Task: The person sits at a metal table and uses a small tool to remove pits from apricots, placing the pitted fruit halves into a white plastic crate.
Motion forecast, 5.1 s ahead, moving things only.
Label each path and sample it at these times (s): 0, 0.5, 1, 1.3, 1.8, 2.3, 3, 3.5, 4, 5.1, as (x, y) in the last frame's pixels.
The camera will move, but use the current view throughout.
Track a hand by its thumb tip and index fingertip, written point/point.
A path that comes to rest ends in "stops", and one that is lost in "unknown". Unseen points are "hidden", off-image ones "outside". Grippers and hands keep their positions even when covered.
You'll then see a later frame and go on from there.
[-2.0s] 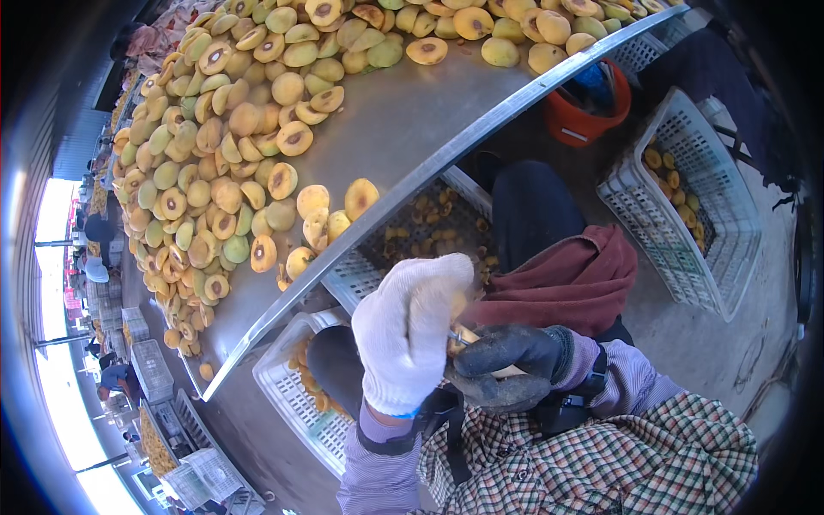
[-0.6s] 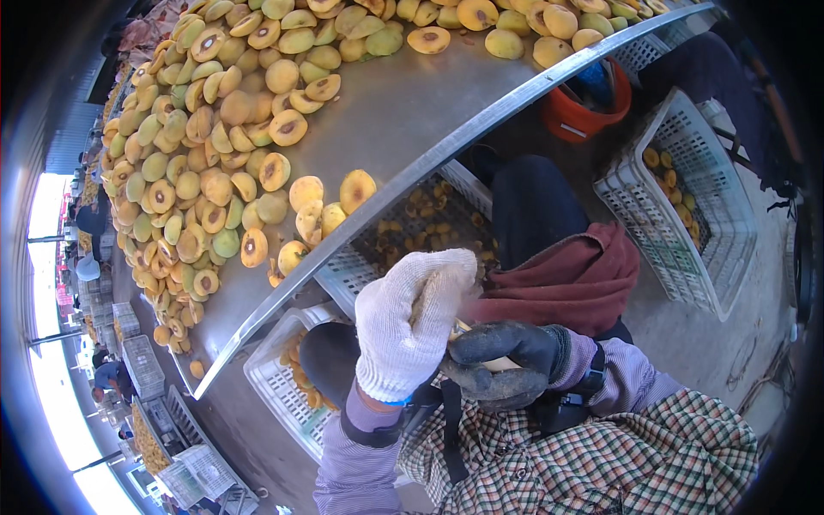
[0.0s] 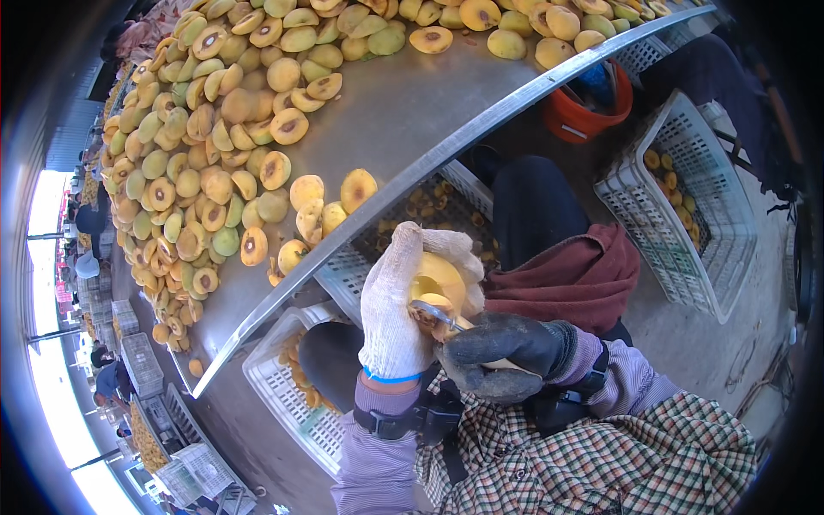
wooden-handled metal loop pitting tool: (453, 327) (458, 310) (448, 317) (451, 295) (447, 300) (449, 300) (438, 320) (429, 318) (450, 307) (449, 332)
yellow apricot half: (435, 286) (397, 294) (361, 291) (247, 360) (239, 384) hidden hidden hidden hidden hidden
orange apricot half with dark center: (254, 246) (254, 246) (254, 246) (254, 246) (254, 246) (254, 246) (276, 255) (395, 304) (405, 301) (416, 319)
left hand: (401, 228)/(451, 247) (358, 257)/(406, 247) (298, 254)/(362, 234) (214, 352)/(224, 340) (203, 373)/(217, 354) (240, 363)/(235, 356) (272, 243)/(260, 228) (342, 293)/(369, 258) (388, 335)/(377, 248) (360, 257)/(441, 256)
right hand: (446, 339)/(463, 378) (439, 338)/(443, 357) (433, 348)/(432, 333) (437, 320)/(434, 319) (438, 324)/(438, 323) (441, 324)/(440, 321) (431, 355)/(423, 337) (425, 351)/(422, 327) (438, 336)/(427, 328) (443, 358)/(438, 355)

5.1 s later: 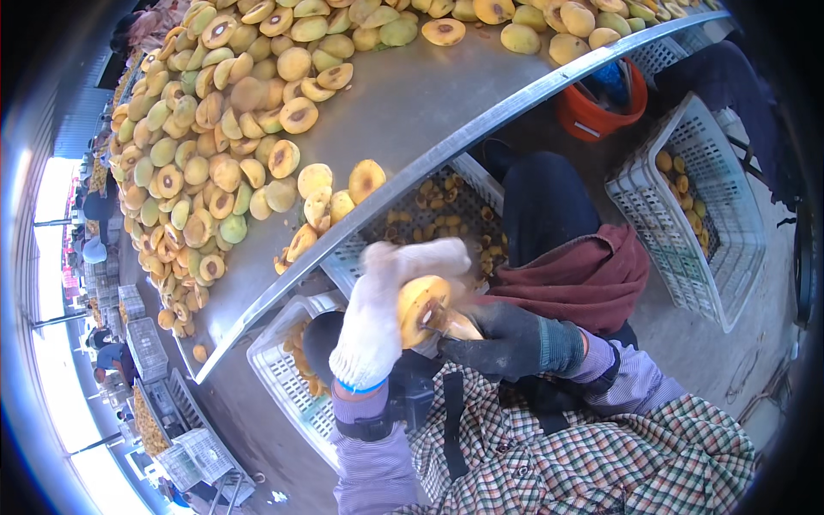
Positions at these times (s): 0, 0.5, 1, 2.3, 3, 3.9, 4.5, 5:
wooden-handled metal loop pitting tool: (455, 324) (467, 316) (479, 310) (454, 312) (445, 317) (481, 281) (457, 309) (476, 306)
orange apricot half with dark center: (422, 310) (427, 288) (446, 273) hidden hidden hidden hidden hidden
brownish-yellow apricot half: (281, 194) (281, 194) (281, 194) (282, 195) (376, 278) (428, 293) (426, 296) (441, 287)
left hand: (369, 247)/(450, 249) (436, 260)/(437, 240) (462, 249)/(471, 237) (286, 211)/(270, 197) (318, 255)/(370, 232) (411, 273)/(427, 244) (382, 293)/(410, 249) (440, 299)/(435, 246)
right hand: (447, 350)/(442, 346) (449, 333)/(465, 365) (469, 323)/(485, 362) (445, 330)/(462, 364) (429, 345)/(429, 351) (453, 311)/(446, 299) (440, 338)/(433, 316) (456, 325)/(468, 357)

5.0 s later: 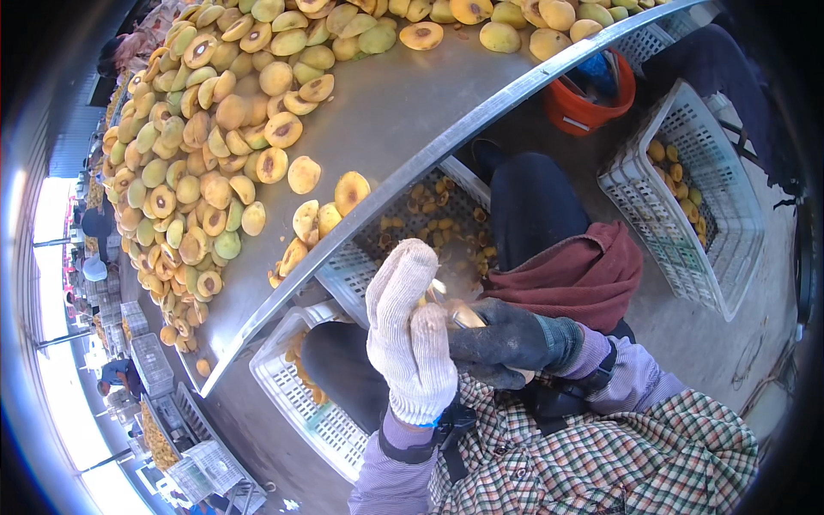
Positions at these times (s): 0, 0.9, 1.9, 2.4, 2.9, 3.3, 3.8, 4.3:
wooden-handled metal loop pitting tool: (463, 315) hidden (470, 298) (449, 307) (452, 321) (466, 315) (469, 317) (473, 314)
brownish-yellow apricot half: (424, 300) hidden (413, 300) (407, 291) (426, 301) (442, 294) (430, 302) (431, 297)
left hand: (422, 314)/(417, 258) (456, 284)/(455, 240) (407, 291)/(403, 257) (354, 280)/(382, 246) (396, 314)/(397, 261) (435, 303)/(426, 256) (439, 286)/(438, 252) (445, 274)/(447, 243)
right hand: (442, 337)/(459, 366) (465, 318)/(458, 342) (444, 321)/(445, 328) (435, 340)/(430, 328) (437, 348)/(428, 347) (448, 340)/(462, 372) (452, 341)/(477, 373) (456, 332)/(483, 370)

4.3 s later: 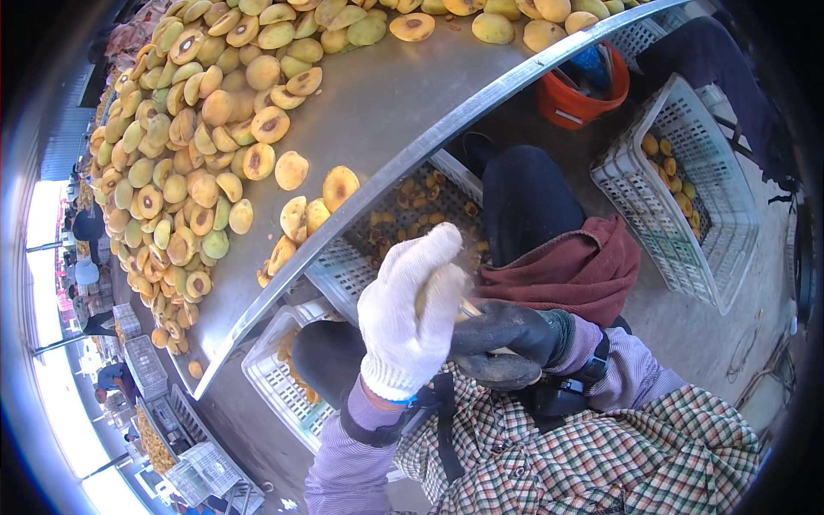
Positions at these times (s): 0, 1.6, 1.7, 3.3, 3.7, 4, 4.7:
wooden-handled metal loop pitting tool: (469, 310) (465, 330) (462, 330) (440, 353) (434, 346) (431, 333) (425, 303)
brownish-yellow apricot half: (426, 295) (450, 306) (447, 306) (279, 368) hidden hidden hidden
left hand: (440, 270)/(441, 238) (402, 273)/(451, 253) (397, 272)/(447, 252) (269, 353)/(269, 333) (421, 355)/(406, 313) (483, 338)/(479, 312) (368, 287)/(355, 259)
right hand: (451, 329)/(479, 368) (461, 353)/(482, 380) (459, 351)/(477, 378) (431, 382)/(446, 388) (419, 379)/(428, 377) (421, 355)/(410, 333) (436, 323)/(436, 313)

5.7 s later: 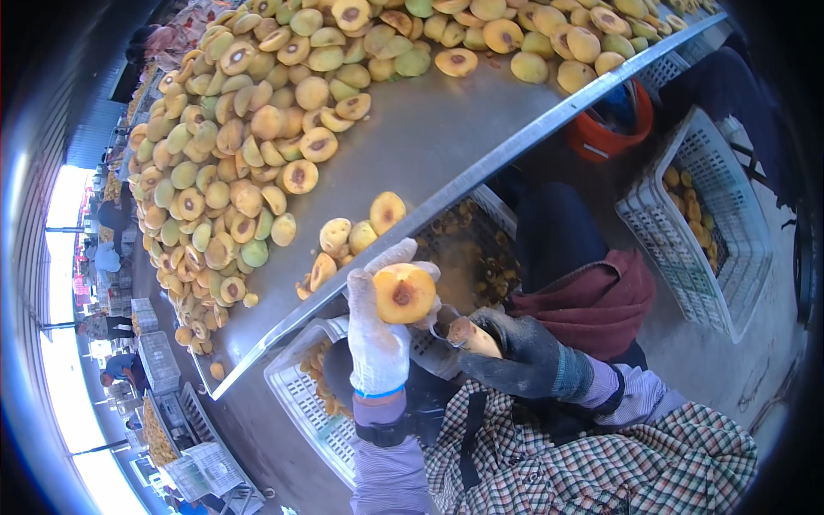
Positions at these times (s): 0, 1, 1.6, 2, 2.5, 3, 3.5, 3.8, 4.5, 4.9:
wooden-handled metal loop pitting tool: (469, 335) (493, 349) (488, 352) (466, 348) (463, 337) (473, 342) (498, 333) (496, 340) (487, 327) (468, 331)
pale yellow apricot half: (403, 294) (476, 316) (331, 354) hidden hidden hidden hidden hidden hidden hidden
blemished yellow apricot half: (335, 236) (335, 236) (335, 236) (339, 232) (409, 302) (450, 313) (456, 308) (499, 310) (299, 361) hidden
left hand: (348, 272)/(404, 251) (448, 295)/(465, 280) (293, 338)/(317, 319) (350, 233)/(325, 218) (355, 279)/(409, 260) (404, 293)/(440, 276) (487, 296)/(482, 268) (475, 312)/(500, 283) (288, 343)/(278, 339) (393, 208)/(360, 194)
right hand: (466, 368)/(463, 343) (481, 370)/(487, 395) (488, 377)/(490, 406) (462, 372)/(468, 388) (456, 357)/(449, 359) (457, 365)/(456, 374) (492, 345)/(496, 388) (512, 341)/(496, 381) (485, 347)/(492, 385) (461, 352)/(475, 375)

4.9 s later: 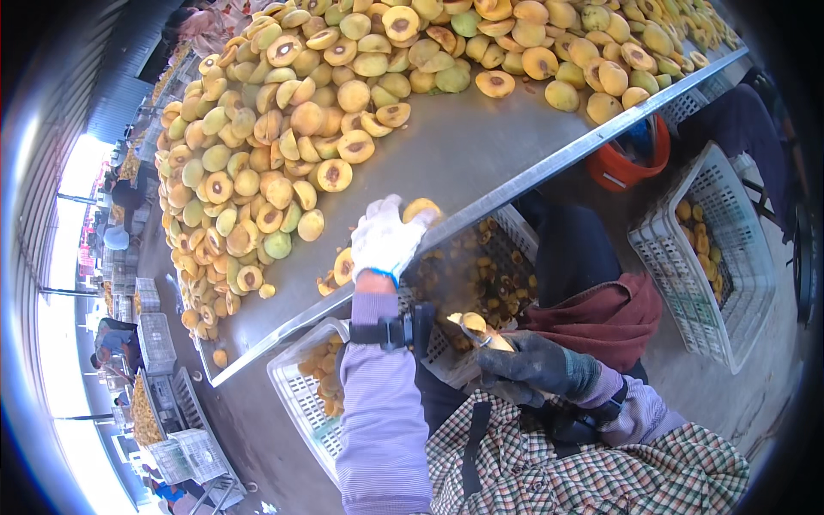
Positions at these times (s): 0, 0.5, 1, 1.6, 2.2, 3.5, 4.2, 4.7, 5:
wooden-handled metal loop pitting tool: (487, 337) (492, 332) (489, 343) (509, 357) (499, 384) (486, 345) stops
yellow apricot half: hidden (441, 289) (464, 313) (473, 312) (482, 312) hidden hidden hidden hidden
orange apricot half with reddish center: (422, 212) (422, 212) (422, 212) (422, 212) (422, 212) (382, 212) (428, 289) (477, 282) (449, 294)
left hand: (421, 216)/(389, 199) (453, 280)/(438, 254) (438, 298)/(463, 277) (502, 313)/(509, 294) (440, 260)/(502, 275) (374, 202)/(376, 195) (437, 273)/(427, 257) (490, 283)/(476, 259) (424, 262)/(450, 260)
right hand: (479, 356)/(489, 380) (480, 353)/(470, 355) (478, 364)/(478, 357) (494, 377)/(506, 403) (507, 398)/(516, 426) (478, 371)/(476, 376) (480, 364)/(478, 360) (480, 360)/(488, 347) (482, 367)/(481, 354)

